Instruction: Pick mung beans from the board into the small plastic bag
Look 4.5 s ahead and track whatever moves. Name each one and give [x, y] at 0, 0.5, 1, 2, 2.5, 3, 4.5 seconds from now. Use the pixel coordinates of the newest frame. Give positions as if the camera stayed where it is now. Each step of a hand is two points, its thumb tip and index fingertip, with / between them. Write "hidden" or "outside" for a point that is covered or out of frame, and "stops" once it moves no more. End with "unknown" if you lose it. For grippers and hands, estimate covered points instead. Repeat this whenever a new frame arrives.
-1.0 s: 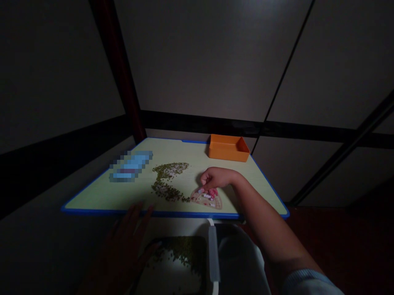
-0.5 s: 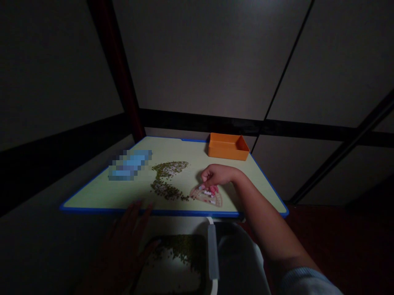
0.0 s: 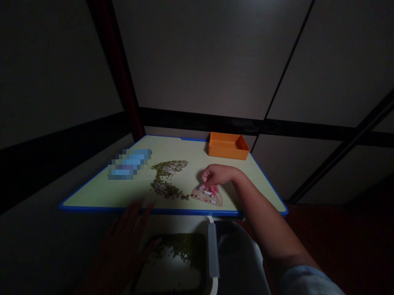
translucent pink plastic scraper: [206, 194] [206, 192] [203, 183] [208, 191] [209, 191] [208, 194] [207, 195]
right hand: [202, 191]/[209, 189] [200, 188]/[207, 187] [198, 175]/[202, 179] [204, 185]/[207, 186] [205, 185]/[209, 187] [205, 189]/[211, 189] [203, 190]/[208, 190]

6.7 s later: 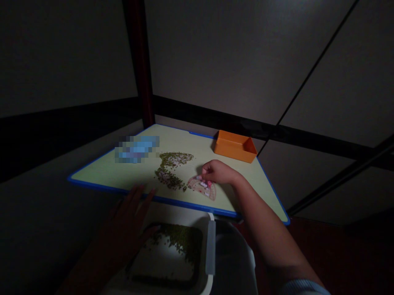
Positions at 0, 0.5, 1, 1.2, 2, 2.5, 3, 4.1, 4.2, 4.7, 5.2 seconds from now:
translucent pink plastic scraper: [203, 187] [208, 193] [207, 187] [209, 186] [210, 184] [213, 174] [208, 180] [214, 176] [213, 174] [214, 169] [203, 173]
right hand: [200, 179]/[205, 183] [202, 189]/[210, 187] [204, 179]/[211, 181] [204, 179]/[211, 181] [208, 176]/[213, 179] [212, 167]/[216, 169] [207, 173]/[210, 177] [212, 168]/[216, 170] [212, 167]/[215, 169] [214, 161]/[217, 163] [202, 165]/[205, 167]

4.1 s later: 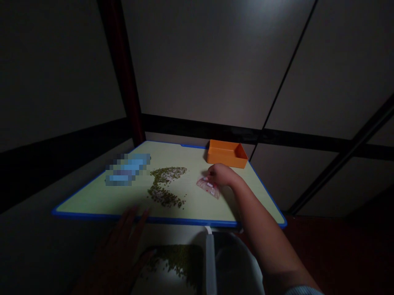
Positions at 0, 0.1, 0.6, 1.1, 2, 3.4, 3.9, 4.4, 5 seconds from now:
translucent pink plastic scraper: [209, 187] [208, 185] [209, 180] [198, 185] [195, 195] [182, 193] [214, 240] [198, 270] [195, 270]
white plastic basin with gray handles: [169, 270] [169, 270] [169, 270] [169, 270] [169, 270] [169, 270] [165, 275] [156, 279] [158, 285]
left hand: [149, 246]/[147, 215] [149, 247]/[146, 215] [150, 244]/[147, 214] [152, 246]/[147, 214] [151, 246]/[148, 215] [152, 250]/[148, 217] [150, 246]/[150, 216] [107, 230]/[114, 214] [121, 257]/[124, 242]
right hand: [206, 179]/[211, 181] [206, 178]/[209, 180] [208, 172]/[211, 173] [196, 177]/[199, 179] [188, 189]/[192, 192] [180, 186]/[184, 188] [221, 221]/[222, 234] [205, 244]/[201, 253] [202, 248]/[203, 265]

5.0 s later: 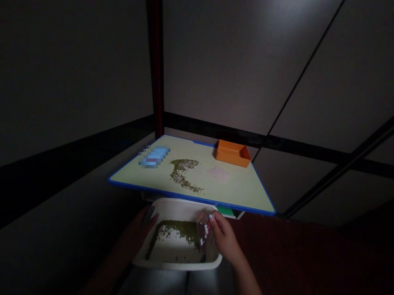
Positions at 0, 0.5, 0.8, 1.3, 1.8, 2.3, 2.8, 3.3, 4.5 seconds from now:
translucent pink plastic scraper: [205, 229] [208, 227] [209, 223] [207, 231] [211, 230] [211, 188] [207, 176] [210, 180] [211, 186]
white plastic basin with gray handles: [178, 238] [185, 234] [187, 232] [186, 233] [193, 232] [192, 231] [195, 224] [203, 221] [203, 221]
right hand: [211, 216]/[211, 228] [214, 214]/[216, 224] [215, 213]/[217, 223] [213, 218]/[214, 227] [215, 221]/[215, 229] [214, 182]/[215, 189] [208, 174]/[208, 176] [209, 175]/[211, 176] [208, 181]/[211, 182]

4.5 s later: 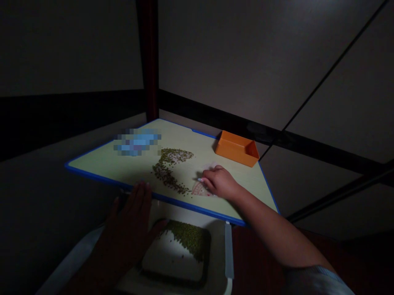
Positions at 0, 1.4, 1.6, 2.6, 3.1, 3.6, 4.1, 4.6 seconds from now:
translucent pink plastic scraper: [203, 188] [201, 197] [204, 191] [199, 197] [205, 184] [208, 181] [212, 185] [211, 184]
right hand: [200, 180]/[204, 182] [196, 187]/[202, 191] [200, 181]/[204, 186] [195, 185]/[200, 186] [204, 173]/[208, 178] [207, 172]/[211, 175] [208, 175]/[211, 178] [207, 175]/[211, 180]

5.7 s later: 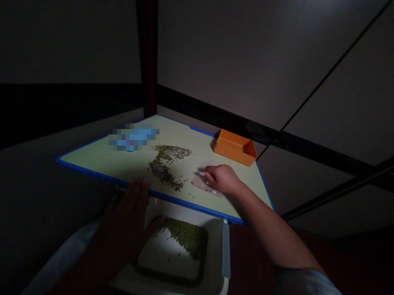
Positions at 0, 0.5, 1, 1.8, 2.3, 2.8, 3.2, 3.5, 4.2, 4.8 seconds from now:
translucent pink plastic scraper: [206, 184] [207, 183] [205, 183] [205, 189] [202, 187] [198, 184] [202, 182] [203, 179] [199, 180] [204, 175]
right hand: [203, 175]/[207, 179] [204, 173]/[207, 176] [202, 172]/[206, 176] [200, 179]/[205, 184] [198, 175]/[202, 180] [195, 174]/[199, 178] [200, 171]/[204, 176] [203, 167]/[205, 175] [198, 169]/[201, 173] [204, 165]/[206, 169]

